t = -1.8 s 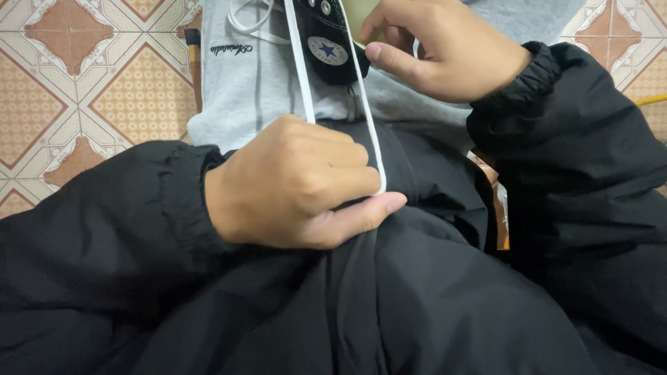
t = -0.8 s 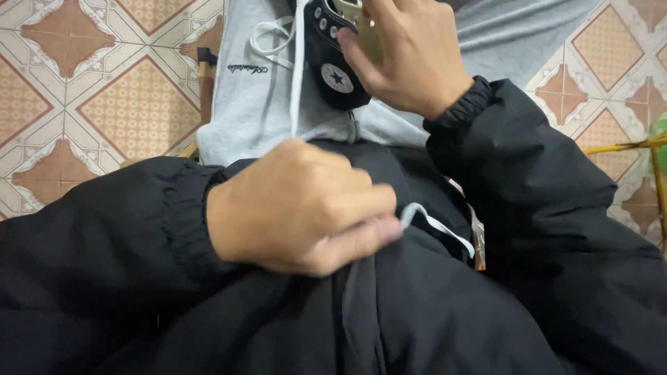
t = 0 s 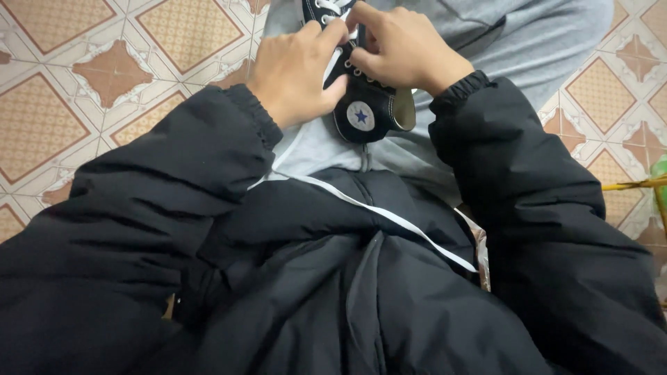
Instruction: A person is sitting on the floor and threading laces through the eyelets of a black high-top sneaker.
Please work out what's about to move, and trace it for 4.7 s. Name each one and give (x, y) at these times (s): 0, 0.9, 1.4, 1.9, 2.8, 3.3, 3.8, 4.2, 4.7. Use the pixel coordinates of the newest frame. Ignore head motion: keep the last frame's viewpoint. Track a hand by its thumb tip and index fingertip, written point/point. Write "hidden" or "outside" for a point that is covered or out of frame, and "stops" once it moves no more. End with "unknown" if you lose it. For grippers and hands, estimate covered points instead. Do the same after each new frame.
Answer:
black high-top sneaker: (354, 78) (348, 66) (346, 74) (348, 71) (346, 67) (348, 65) (347, 65) (345, 64) (341, 62)
white shoelace: (302, 179) (298, 178) (288, 174) (287, 175) (286, 173) (285, 174) (283, 172) stops
left hand: (340, 75)/(338, 36) (355, 81)/(345, 33) (351, 79)/(331, 55) (350, 76)/(330, 62) (344, 65)/(324, 57) (342, 62)/(321, 59) (341, 63)/(319, 58) (340, 60)/(319, 55) (325, 48)/(304, 59)
right hand: (362, 54)/(355, 31) (368, 54)/(383, 57) (360, 62)/(346, 56) (361, 51)/(361, 55) (373, 42)/(380, 48) outside/(462, 5) unknown

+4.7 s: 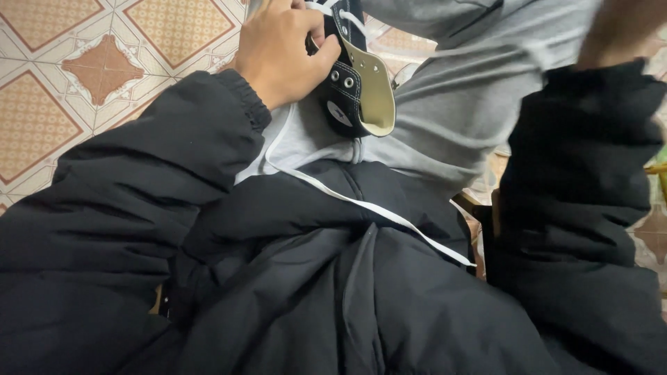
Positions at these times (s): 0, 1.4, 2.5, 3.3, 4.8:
left hand: (330, 42)/(310, 53) (306, 55)/(312, 22) outside/(296, 24) (307, 19)/(295, 27) (305, 22)/(288, 36)
right hand: outside/(476, 13) (357, 95)/(371, 91) (364, 88)/(378, 91) (374, 84)/(384, 82) (380, 86)/(377, 78)

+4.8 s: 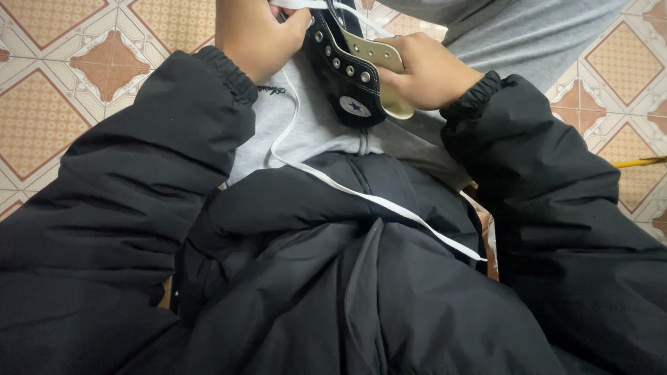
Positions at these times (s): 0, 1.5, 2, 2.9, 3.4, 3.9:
left hand: (299, 8)/(282, 23) outside/(283, 19) stops

